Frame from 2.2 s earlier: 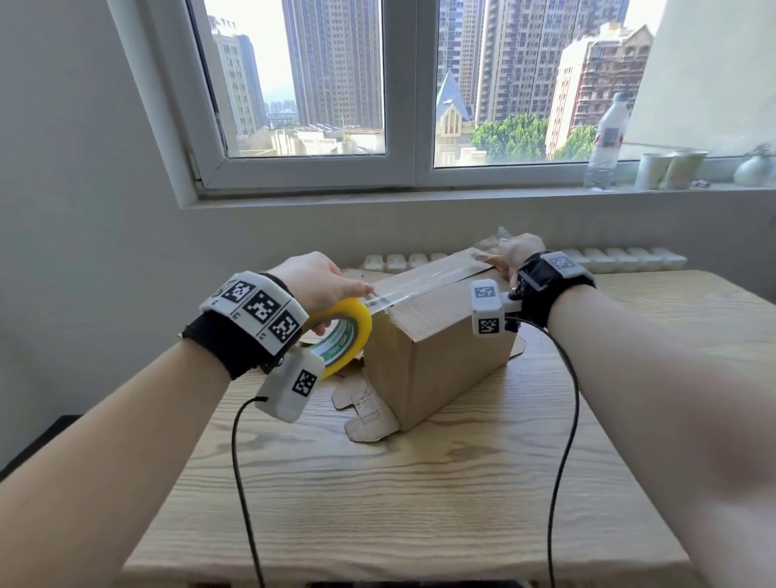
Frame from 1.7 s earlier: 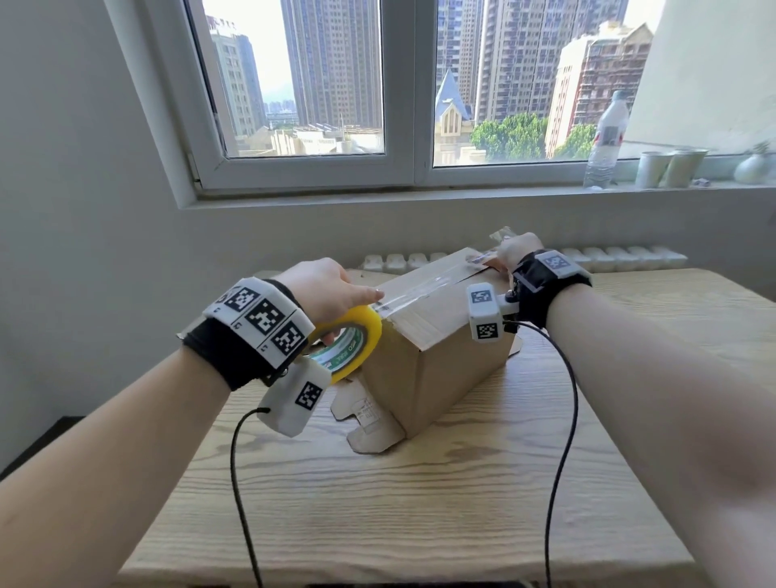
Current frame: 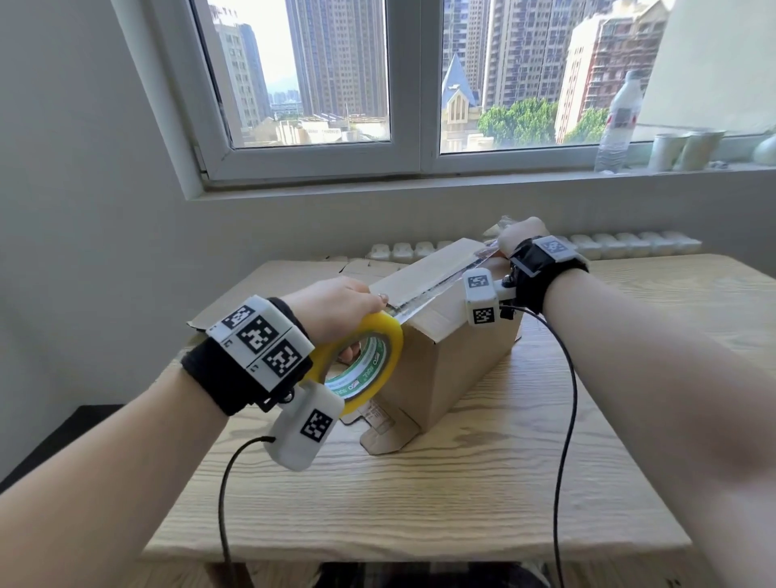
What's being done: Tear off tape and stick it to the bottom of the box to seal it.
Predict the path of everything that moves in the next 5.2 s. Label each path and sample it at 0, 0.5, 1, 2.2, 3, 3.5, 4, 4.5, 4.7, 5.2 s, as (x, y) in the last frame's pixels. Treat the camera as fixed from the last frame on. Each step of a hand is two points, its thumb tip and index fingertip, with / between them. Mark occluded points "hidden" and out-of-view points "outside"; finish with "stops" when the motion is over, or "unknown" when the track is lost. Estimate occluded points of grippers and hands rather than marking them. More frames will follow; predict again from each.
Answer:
left hand: (381, 298)/(374, 319) (380, 301)/(376, 317) (388, 312)/(369, 307) (383, 306)/(370, 307) (415, 336)/(415, 293) (474, 317)/(453, 281) (476, 300)/(463, 268) (486, 289)/(480, 255) (480, 297)/(486, 259) (498, 301)/(495, 254)

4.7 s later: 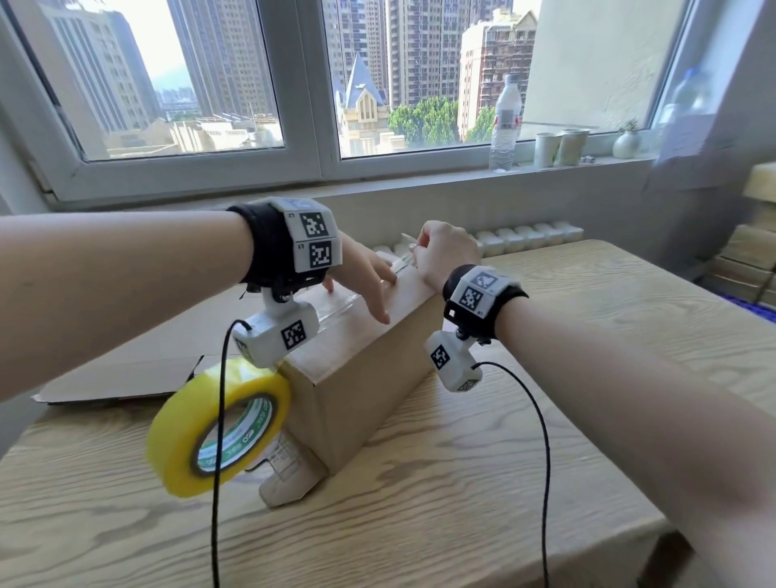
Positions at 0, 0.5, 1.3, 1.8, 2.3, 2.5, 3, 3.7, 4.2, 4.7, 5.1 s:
brown cardboard box: (354, 366) (354, 365) (353, 369) (354, 363) (361, 374) (366, 374) (374, 380) (355, 371) stops
yellow tape roll: (219, 428) (219, 428) (219, 428) (219, 428) (219, 428) (219, 428) (206, 452) (210, 453) (215, 453) (223, 446) (215, 455)
black-handled scissors: hidden hidden hidden hidden (619, 398) (609, 401) (585, 407) (552, 416) (469, 450) (464, 392) (318, 376)
left hand: (385, 320)/(390, 275) (403, 323)/(398, 269) (395, 350)/(409, 266) (408, 348)/(403, 261) (396, 346)/(394, 284) (373, 354)/(372, 290) (313, 394)/(359, 322) (276, 403)/(312, 336) (252, 404)/(312, 334) (258, 397)/(317, 334) (231, 395)/(295, 329)
right hand: (422, 246)/(420, 250) (422, 267)/(424, 274) (421, 270)/(411, 265) (424, 264)/(419, 272) (445, 272)/(440, 274) (532, 340)/(552, 331) (568, 411)/(593, 395) (543, 410)/(563, 420) (482, 428)/(499, 445) (457, 389)/(454, 398) (302, 360)/(311, 361)

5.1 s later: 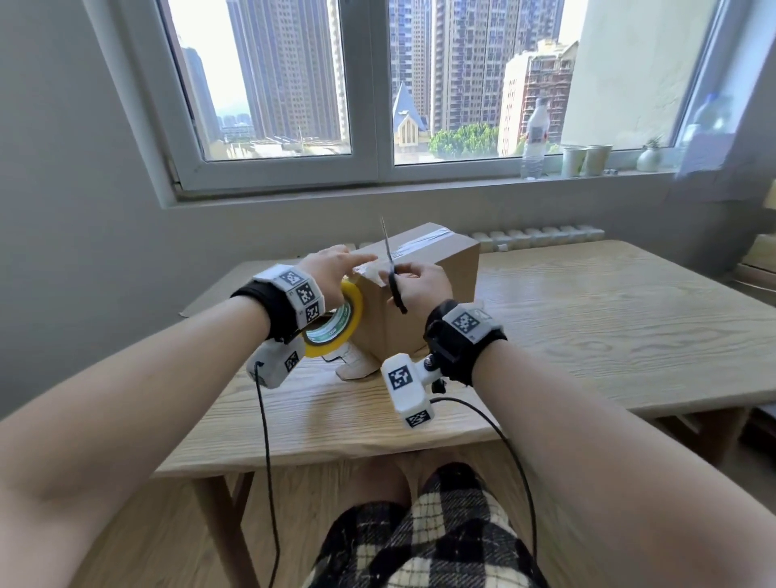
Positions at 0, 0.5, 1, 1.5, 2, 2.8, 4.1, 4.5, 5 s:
brown cardboard box: (418, 285) (418, 285) (418, 285) (418, 285) (418, 285) (418, 285) (410, 281) (403, 286) (419, 265)
yellow tape roll: (327, 318) (327, 322) (331, 318) (328, 319) (323, 337) (318, 344) (325, 336) stops
black-handled scissors: (393, 273) (388, 273) (409, 297) (389, 296) (389, 316) (411, 378) stops
left hand: (333, 292)/(373, 257) (332, 309)/(351, 265) (340, 306)/(359, 264) (334, 311)/(359, 263) (328, 324)/(359, 265) (324, 343)/(358, 262) (358, 325)/(346, 248) (374, 280)/(352, 250) (387, 238)/(369, 244)
right hand: (381, 270)/(384, 275) (373, 272)/(384, 272) (394, 293)/(398, 308) (373, 297)/(391, 307) (371, 323)/(382, 321) (411, 367)/(399, 354) (350, 271)/(376, 263) (388, 230)/(404, 227) (479, 200)/(486, 216)

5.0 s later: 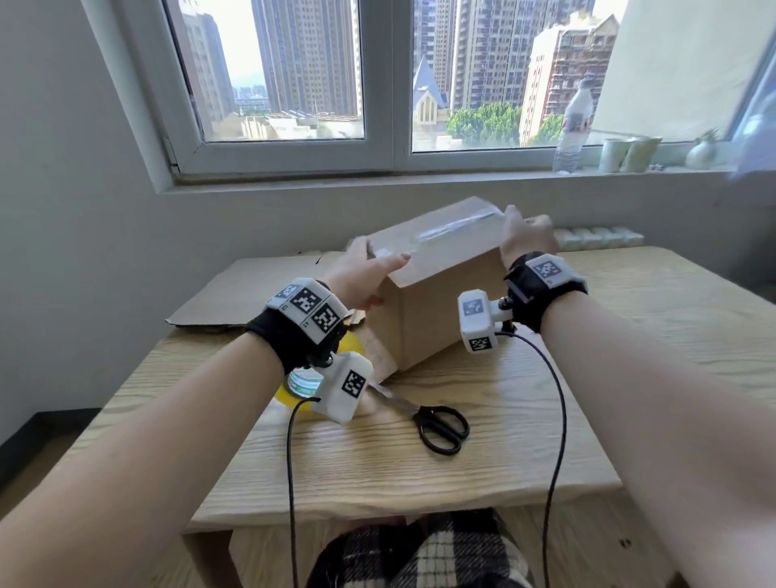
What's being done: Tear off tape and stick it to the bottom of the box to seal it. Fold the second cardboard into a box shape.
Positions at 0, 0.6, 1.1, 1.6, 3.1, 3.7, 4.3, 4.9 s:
brown cardboard box: (436, 281) (501, 253) (516, 220) (540, 241) (603, 221) stops
foldable brown cardboard box: (249, 291) (249, 291) (249, 291) (249, 291) (249, 291) (249, 291) (287, 291) (335, 199)
left hand: (400, 252)/(379, 256) (417, 216)/(411, 237) (461, 267)/(413, 214) (469, 208)/(463, 246) (478, 173)/(464, 162) (337, 230)/(331, 238) (282, 268)/(286, 272) (259, 209)/(220, 200)
right hand: (513, 208)/(519, 225) (596, 221)/(571, 241) (579, 254)/(574, 250) (596, 250)/(602, 268) (557, 235)/(566, 178) (402, 259)/(412, 241) (347, 293)/(356, 295) (423, 219)/(414, 207)

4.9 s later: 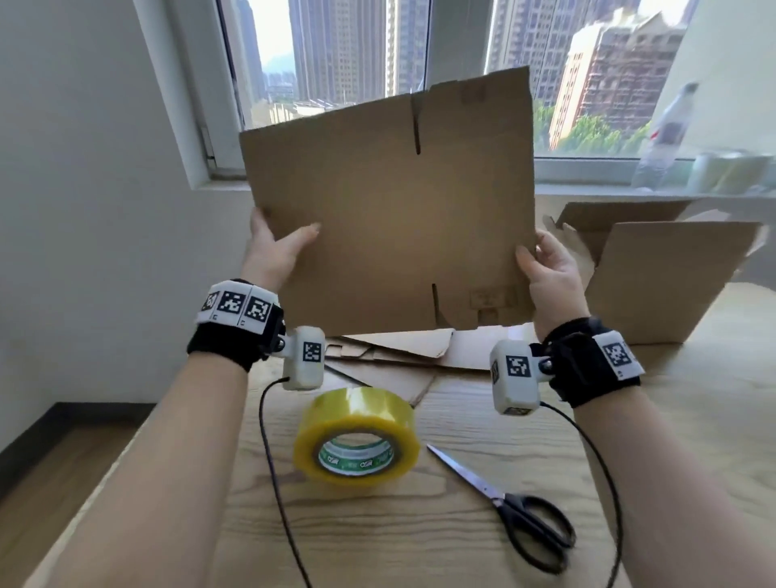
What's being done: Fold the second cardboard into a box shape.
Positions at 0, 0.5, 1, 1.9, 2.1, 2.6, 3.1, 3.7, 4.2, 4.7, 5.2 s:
foldable brown cardboard box: (398, 212) (532, 260) (647, 331) (626, 345) (619, 349) (599, 364) (612, 370) (623, 372) (626, 375) (618, 369) (609, 378)
left hand: (316, 225)/(269, 209) (488, 205)/(374, 187) (668, 252)/(545, 223) (516, 277)/(522, 269) (490, 315)/(537, 300) (486, 372)/(467, 350) (472, 378)/(514, 373) (489, 415)/(526, 346) (497, 350)/(524, 314) (518, 379)/(545, 308) (511, 397)/(530, 384)
right hand: (519, 251)/(510, 236) (674, 286)/(693, 254) outside outside outside (768, 409)/(760, 357) outside/(744, 362) outside outside/(768, 362) outside/(766, 380) outside/(763, 397)

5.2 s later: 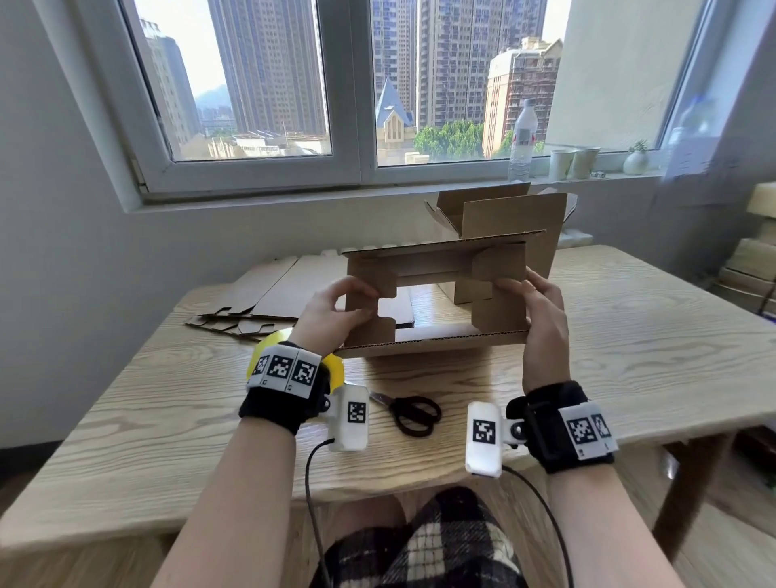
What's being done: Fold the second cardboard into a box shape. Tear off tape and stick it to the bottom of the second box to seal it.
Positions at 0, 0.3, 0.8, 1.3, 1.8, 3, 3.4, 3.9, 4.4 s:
foldable brown cardboard box: (436, 295) (424, 282) (429, 296) (424, 299) (460, 307) (470, 322) stops
left hand: (371, 315)/(378, 300) (341, 289)/(362, 269) (389, 317)/(368, 266) (386, 321)/(344, 270) (410, 327)/(398, 265) (384, 330)/(379, 317) (286, 319)/(279, 309) (292, 333)/(286, 323) (297, 337)/(290, 327)
right hand: (522, 282)/(497, 279) (511, 292)/(487, 276) (473, 287)/(518, 270) (476, 294)/(509, 270) (513, 298)/(530, 288) (480, 347)/(491, 299) (361, 336)/(358, 308) (338, 349)/(338, 372) (341, 356)/(345, 377)

